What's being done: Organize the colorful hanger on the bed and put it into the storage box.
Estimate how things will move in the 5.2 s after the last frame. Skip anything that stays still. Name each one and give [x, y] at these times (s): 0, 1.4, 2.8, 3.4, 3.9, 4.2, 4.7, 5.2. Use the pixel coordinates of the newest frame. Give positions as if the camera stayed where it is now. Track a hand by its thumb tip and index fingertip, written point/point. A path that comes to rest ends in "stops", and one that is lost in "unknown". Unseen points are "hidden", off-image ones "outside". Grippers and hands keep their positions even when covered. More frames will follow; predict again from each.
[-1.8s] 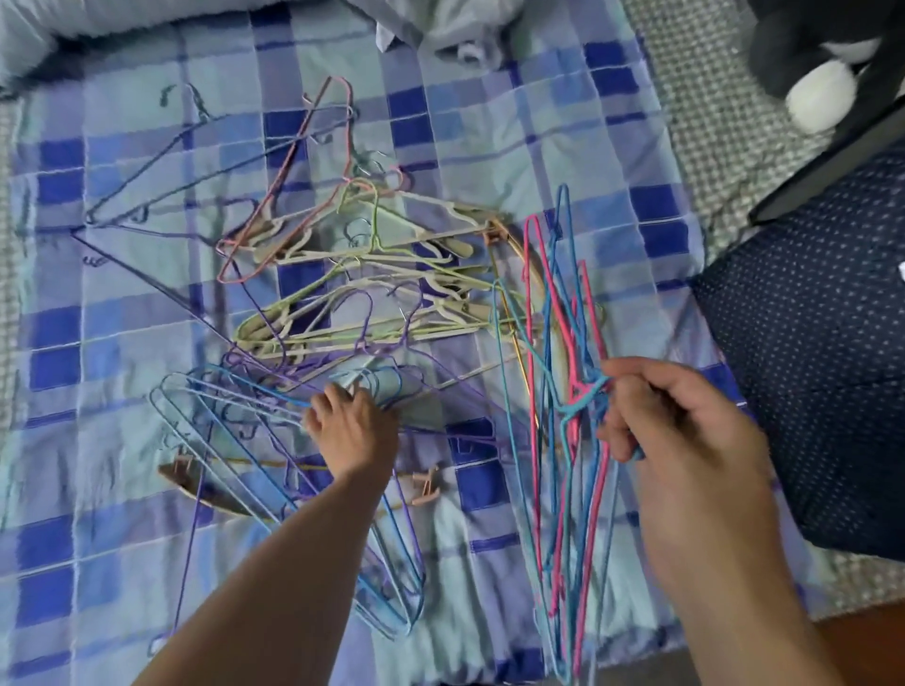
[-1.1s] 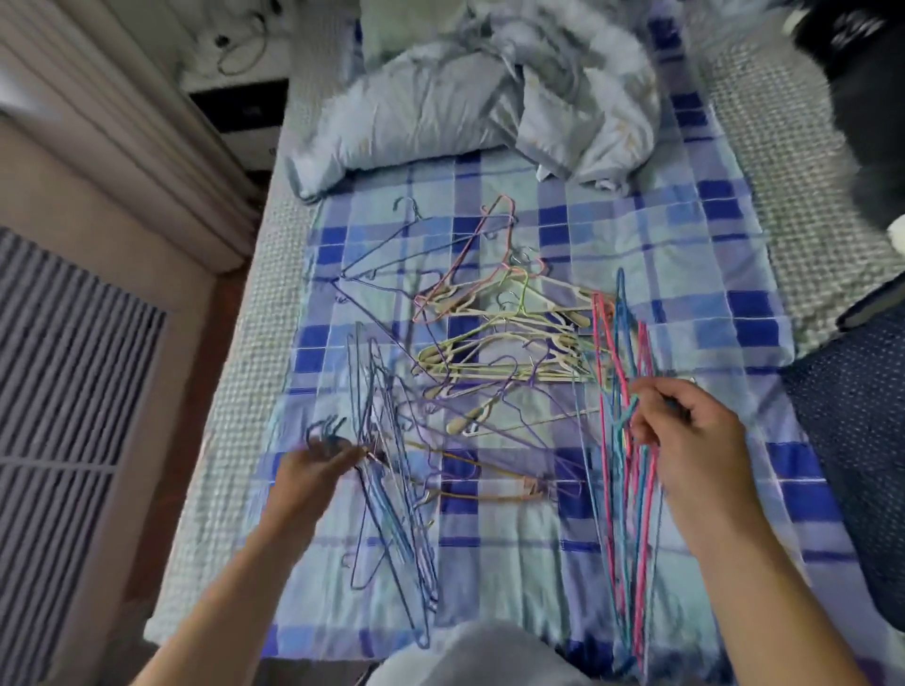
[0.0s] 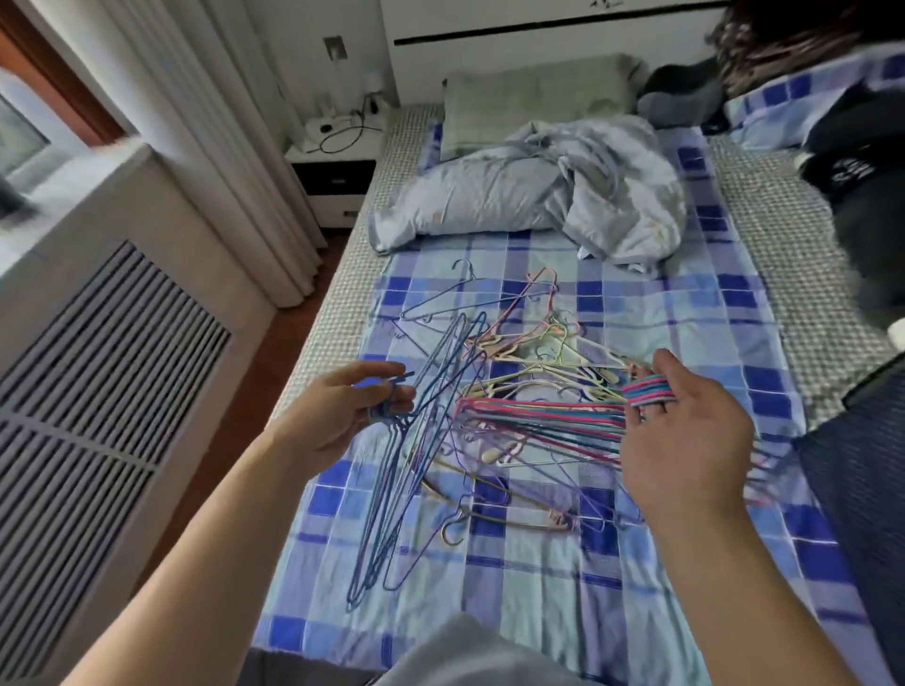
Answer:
bunch of pink and blue hangers: [587, 429] [591, 372] [644, 403] [582, 396] [521, 406] [482, 408] [441, 427] [431, 440]
bunch of light blue hangers: [407, 453] [335, 455] [437, 441] [371, 451] [191, 369] [261, 447] [258, 491] [276, 502]
purple hanger: hidden hidden hidden hidden [333, 399] [369, 398] [354, 392] [370, 395]
left hand: [386, 391]/[401, 375] [286, 350]/[312, 343] [490, 449]/[492, 451] [329, 364]/[340, 365] [170, 260]/[190, 272] [265, 355]/[268, 360] [262, 370]/[261, 380] [281, 407]/[287, 426]
right hand: [671, 364]/[649, 346] [659, 301]/[670, 277] [749, 421]/[748, 400] [676, 384]/[671, 356] [607, 368]/[626, 315] [562, 358]/[580, 308] [516, 369]/[538, 323] [506, 373]/[526, 333]

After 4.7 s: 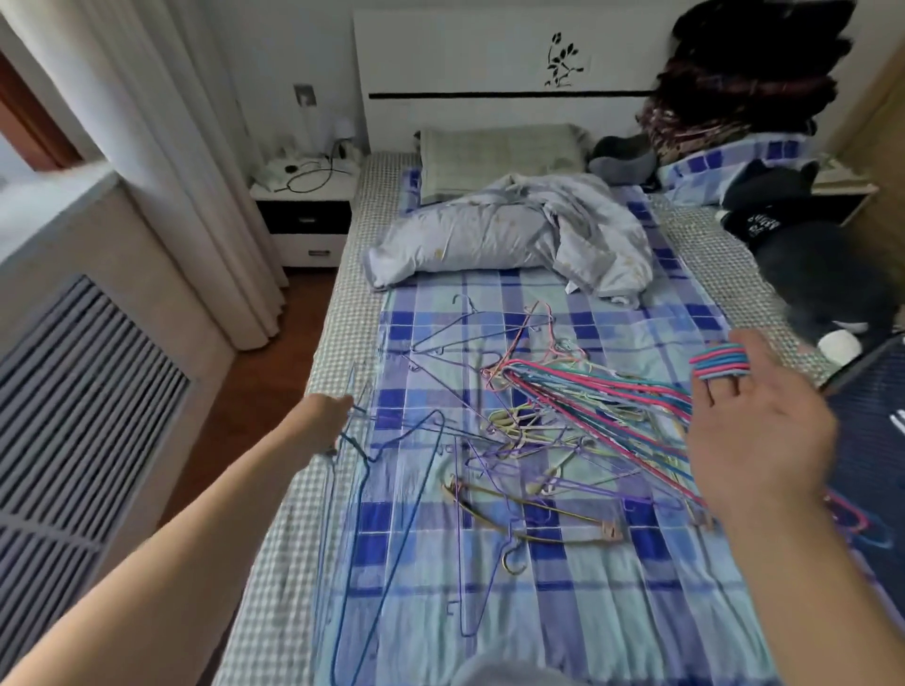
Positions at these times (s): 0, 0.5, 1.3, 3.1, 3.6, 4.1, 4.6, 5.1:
bunch of pink and blue hangers: [643, 421] [648, 433] [622, 406] [664, 390] [542, 473] [577, 489] [610, 496] [617, 605]
bunch of light blue hangers: [361, 530] [369, 543] [370, 464] hidden hidden hidden hidden hidden
green hanger: hidden hidden hidden [747, 317] [593, 416] [656, 371] [617, 424] [615, 548]
purple hanger: [396, 424] [406, 427] [331, 392] [447, 414] [447, 414] [447, 414] hidden hidden
left hand: [355, 399]/[346, 411] [363, 438]/[366, 460] [368, 373]/[355, 355] [598, 362]/[597, 372] [524, 472]/[516, 457] [515, 483]/[524, 460] [561, 416]/[544, 395] [581, 475]/[567, 444]
right hand: [758, 356]/[734, 322] [761, 357]/[742, 328] [691, 330]/[704, 327] [724, 364]/[706, 378] [621, 431]/[624, 416] [690, 395]/[677, 397] [654, 452]/[634, 457] [663, 593]/[660, 604]

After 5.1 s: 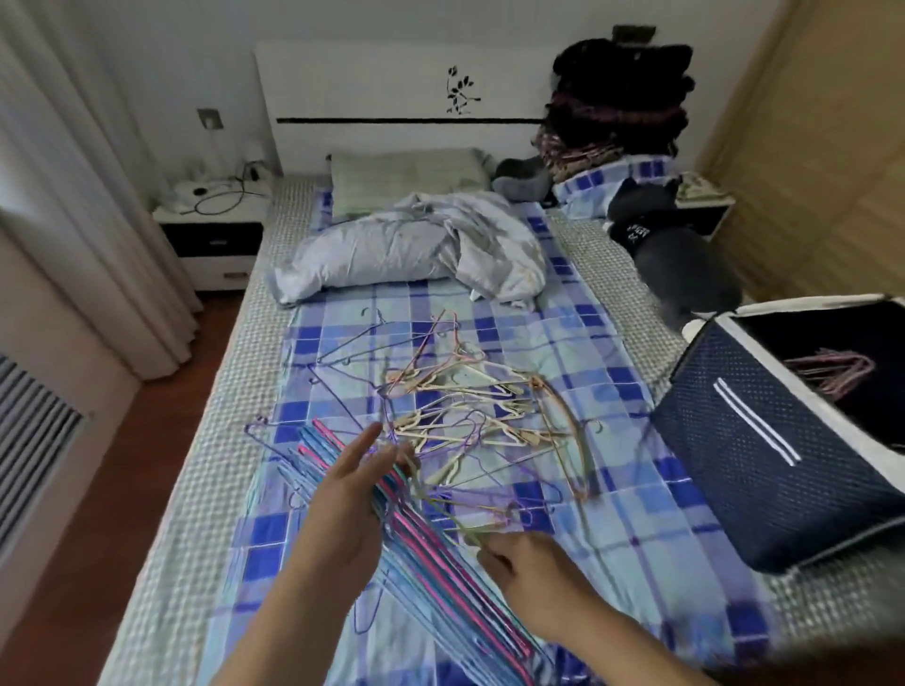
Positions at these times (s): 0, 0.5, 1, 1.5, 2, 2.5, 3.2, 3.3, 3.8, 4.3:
bunch of pink and blue hangers: [421, 559] [379, 459] [326, 390] [309, 400] [322, 399] [333, 404] [334, 402] [334, 405] [328, 416] [333, 392]
green hanger: [445, 516] [398, 441] [341, 374] [324, 387] [333, 383] [342, 386] [344, 386] [343, 390] [339, 401] [354, 384]
pale blue hanger: [379, 339] [379, 339] [379, 339] [383, 337] [381, 355] [390, 382] [434, 359] [431, 366] [428, 351] [380, 363]
pink hanger: [431, 349] [431, 349] [431, 349] [431, 349] [431, 349] [429, 364] [432, 368] [433, 371] [431, 362] [373, 358]
left hand: [392, 448]/[387, 423] [340, 392]/[348, 381] [298, 359]/[309, 349] [293, 374]/[300, 367] [307, 368]/[313, 362] [316, 367]/[323, 361] [323, 364]/[329, 358] [321, 365]/[328, 359] [302, 375]/[309, 368] [302, 348]/[305, 337]
right hand: [481, 549]/[484, 560] [490, 393]/[497, 410] [427, 366]/[427, 368] [404, 350]/[399, 343] [411, 362]/[406, 356] [424, 352]/[429, 359] [451, 369]/[451, 376] [441, 379]/[447, 384] [437, 344]/[431, 347] [385, 383]/[384, 386]

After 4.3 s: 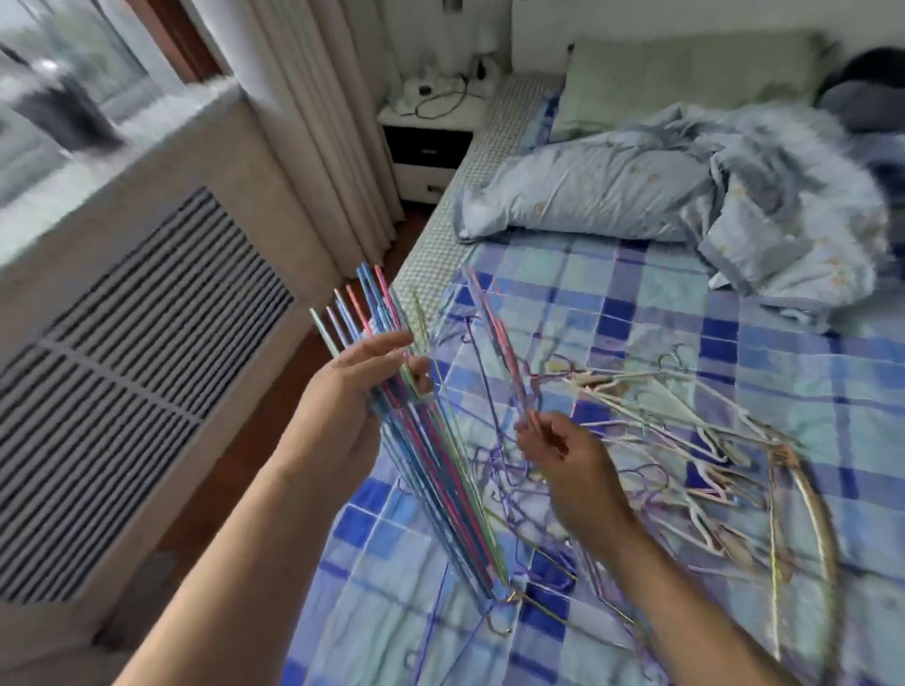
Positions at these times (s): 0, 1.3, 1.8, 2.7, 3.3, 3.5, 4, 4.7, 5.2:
pink hanger: [516, 382] outside hidden hidden hidden hidden hidden hidden hidden

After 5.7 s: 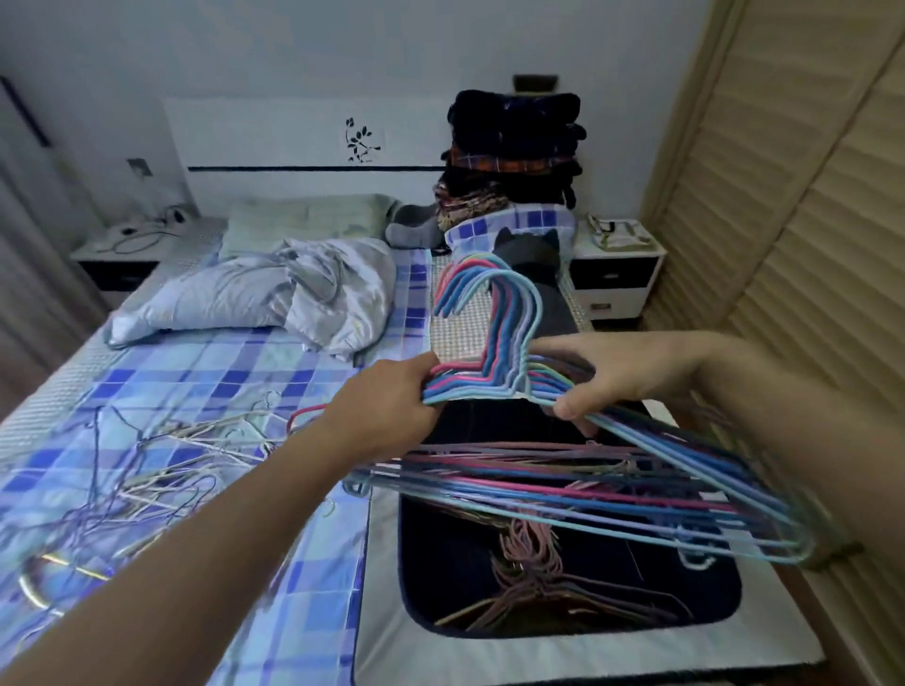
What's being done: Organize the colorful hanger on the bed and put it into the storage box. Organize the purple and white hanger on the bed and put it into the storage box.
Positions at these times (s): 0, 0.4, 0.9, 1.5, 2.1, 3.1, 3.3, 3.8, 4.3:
bunch of pink and blue hangers: [523, 431] [510, 437] [527, 439] [526, 430] [555, 482] [545, 565] [533, 581] stops
left hand: [445, 395]/[436, 389] [424, 385]/[413, 369] [466, 349]/[454, 283] [431, 468]/[421, 438] [502, 487]/[503, 472] [454, 573]/[469, 573] [451, 613]/[447, 612] [356, 502]/[363, 496] outside
right hand: [546, 414]/[502, 366] [500, 420]/[490, 400] [493, 386]/[477, 375] [479, 405]/[480, 388] [557, 448]/[555, 443] [551, 492]/[558, 521] [551, 577]/[567, 588] [454, 480]/[459, 490] [181, 540]/[195, 548]

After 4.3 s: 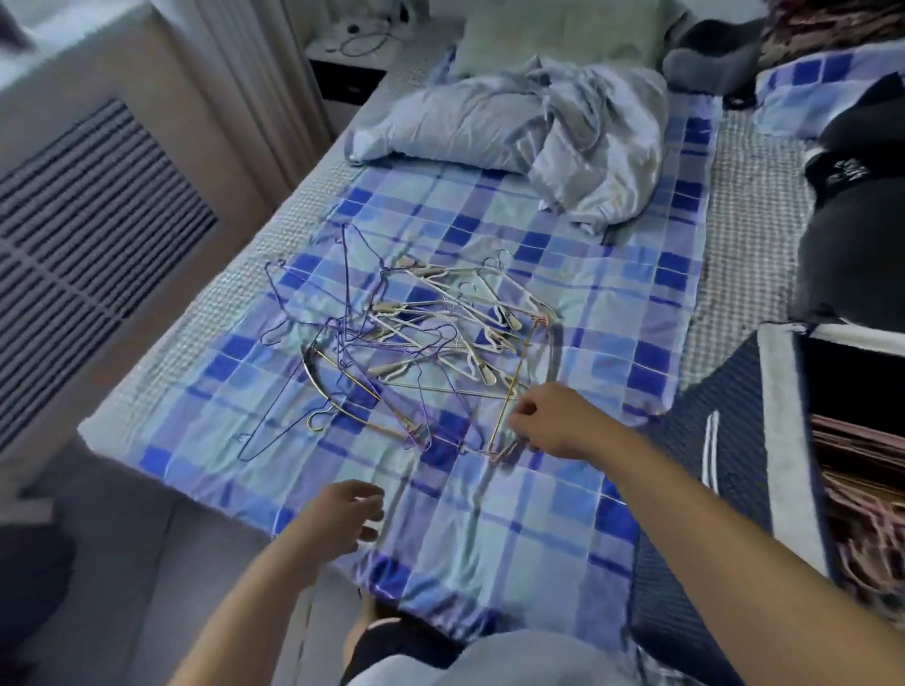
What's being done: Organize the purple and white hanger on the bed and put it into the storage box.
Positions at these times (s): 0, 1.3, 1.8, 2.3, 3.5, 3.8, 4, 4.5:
purple hanger: [294, 396] [233, 389] [258, 368] [215, 269] [192, 267] [149, 189] [167, 194] [275, 264]
bunch of purple hangers: [417, 382] [438, 325] [401, 320] [405, 282] [351, 174] [340, 195] [336, 252] [412, 348]
purple hanger: [308, 297] [308, 297] [308, 297] [308, 297] [239, 267] [193, 197] [202, 230] [318, 362]
gold hanger: [361, 403] [344, 423] [347, 366] [425, 392] stops
left hand: [374, 502]/[382, 503] [221, 444]/[231, 424] [250, 408]/[263, 399] [222, 307]/[229, 312] [203, 281]/[202, 291] [155, 202]/[158, 207] [180, 209]/[174, 213] [276, 264]/[296, 261]
right hand: [515, 419]/[530, 434] [448, 358]/[450, 371] [408, 329]/[405, 340] [409, 297]/[395, 300] [360, 223]/[346, 222] [329, 215]/[338, 245] [316, 276]/[337, 303] [402, 393]/[391, 399]

